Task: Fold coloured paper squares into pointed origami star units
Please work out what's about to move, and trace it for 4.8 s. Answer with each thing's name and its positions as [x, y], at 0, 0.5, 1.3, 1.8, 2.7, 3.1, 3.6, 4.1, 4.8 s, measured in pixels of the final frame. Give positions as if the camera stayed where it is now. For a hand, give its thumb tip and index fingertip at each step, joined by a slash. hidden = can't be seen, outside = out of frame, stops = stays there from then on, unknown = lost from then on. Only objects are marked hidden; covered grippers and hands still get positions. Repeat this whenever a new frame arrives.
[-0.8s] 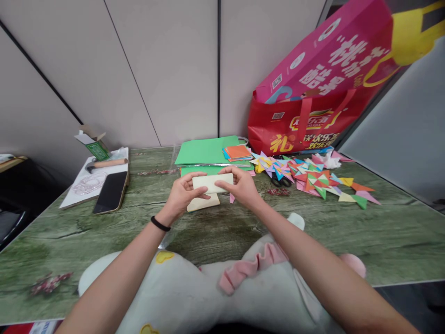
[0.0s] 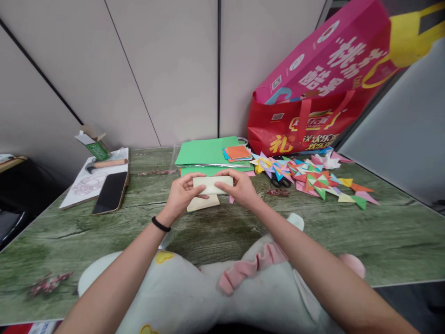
left hand: [207, 187]/[205, 177] [208, 186]/[207, 178] [206, 183]/[207, 176] [202, 181]/[207, 174] [203, 181]/[206, 174] [206, 184]/[207, 175] [206, 184]/[209, 178] [202, 182]/[204, 176] [201, 181]/[204, 176]

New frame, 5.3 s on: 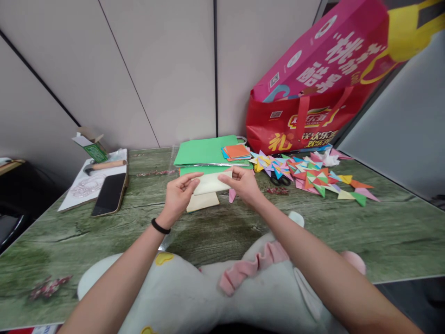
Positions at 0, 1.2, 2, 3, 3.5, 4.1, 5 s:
left hand: [201, 181]/[203, 175] [213, 188]/[212, 180] [212, 188]/[210, 184] [208, 187]/[206, 182] [211, 195]/[207, 167] [208, 190]/[205, 166] [206, 185]/[203, 186]
right hand: [219, 177]/[223, 178] [220, 174]/[220, 177] [217, 177]/[218, 179] [217, 178]/[218, 180] [217, 180]/[217, 183] [216, 182]/[217, 186] [210, 198]/[214, 176]

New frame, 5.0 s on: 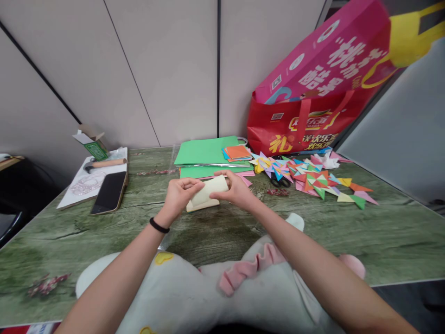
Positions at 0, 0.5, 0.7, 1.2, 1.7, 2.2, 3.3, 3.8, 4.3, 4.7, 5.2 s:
pale yellow paper square: [210, 189] [210, 187] [211, 187] [208, 187] [207, 187] [205, 187] [214, 189] [213, 203] [196, 188] [194, 184] [204, 188]
left hand: [207, 185]/[204, 186] [206, 183]/[203, 184] [206, 183]/[203, 185] [204, 182]/[200, 184] [203, 182]/[200, 184] [201, 181]/[198, 183] [214, 196]/[208, 197] [209, 185]/[210, 195] [191, 172]/[192, 176] [184, 170]/[187, 173] [200, 178]/[202, 179]
right hand: [211, 198]/[214, 176] [211, 197]/[210, 187] [212, 197]/[211, 187] [214, 192]/[215, 185] [214, 192]/[220, 189] [216, 189]/[215, 186] [218, 179]/[220, 182] [213, 191]/[215, 193] [216, 191]/[217, 193] [213, 189]/[214, 185] [207, 207]/[203, 184]

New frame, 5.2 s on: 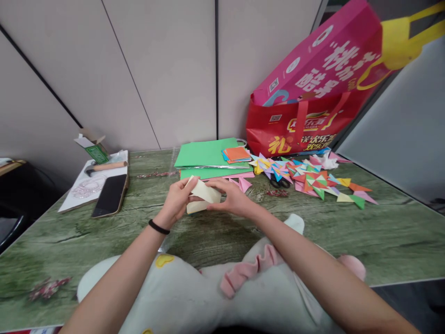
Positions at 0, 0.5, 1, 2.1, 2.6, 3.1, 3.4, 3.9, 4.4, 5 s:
pale yellow paper square: [204, 190] [203, 182] [205, 182] [208, 183] [211, 182] [213, 181] [212, 181] [207, 180] [206, 181] [212, 189]
left hand: [200, 180]/[202, 181] [211, 195]/[206, 177] [211, 192]/[207, 176] [207, 190]/[207, 177] [203, 189]/[201, 167] [212, 205]/[218, 200] [213, 201]/[215, 202] [211, 193]/[207, 192] [207, 188]/[202, 188] [212, 193]/[196, 170]
right hand: [208, 209]/[203, 186] [208, 200]/[205, 183] [209, 203]/[205, 182] [216, 193]/[206, 179] [221, 186]/[216, 182] [223, 185]/[219, 183] [222, 185]/[218, 183] [215, 188]/[213, 186] [213, 191]/[210, 188] [212, 194]/[211, 182]

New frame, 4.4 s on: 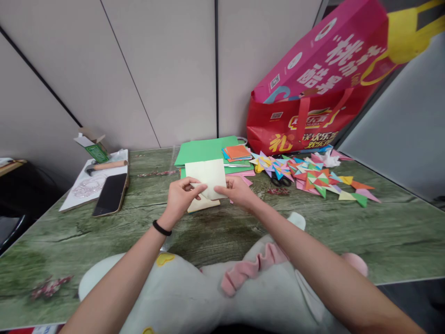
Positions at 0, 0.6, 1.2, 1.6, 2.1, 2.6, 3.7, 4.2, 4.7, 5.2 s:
pale yellow paper square: [207, 180] [212, 187] [218, 183] [218, 192] [215, 196] [216, 200] [218, 195] stops
left hand: [207, 186]/[202, 187] [212, 191]/[196, 168] [213, 190]/[210, 187] [213, 193]/[204, 199] [212, 195]/[205, 202] [214, 197]/[208, 203] [212, 198]/[214, 196] stops
right hand: [213, 189]/[211, 187] [212, 193]/[211, 181] [213, 187]/[216, 175] [223, 181]/[225, 173] [221, 208]/[214, 196] [213, 200]/[214, 197] [216, 192]/[218, 190] stops

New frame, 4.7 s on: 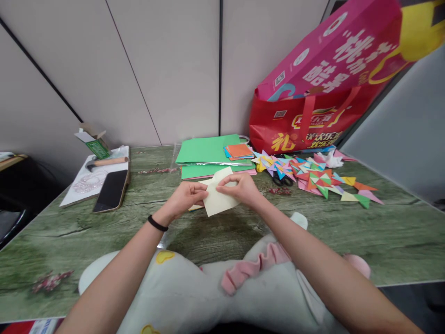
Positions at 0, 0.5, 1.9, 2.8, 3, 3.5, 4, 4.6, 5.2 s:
pale yellow paper square: [219, 192] [219, 192] [219, 190] [212, 198] [213, 199] [213, 200] [213, 201] [214, 192] [213, 187]
left hand: [213, 195]/[216, 193] [212, 195]/[216, 192] [213, 193]/[216, 190] [211, 195]/[214, 199] [209, 197]/[213, 201] [209, 198]/[210, 205] [209, 198]/[208, 205] [209, 191]/[209, 187] [206, 186]/[208, 181]
right hand: [218, 189]/[219, 188] [217, 189]/[219, 189] [217, 188]/[219, 187] [213, 193]/[211, 190] [211, 194]/[212, 192] [212, 194]/[212, 193] [218, 189]/[216, 193] [222, 182]/[220, 179] [218, 187]/[213, 181]

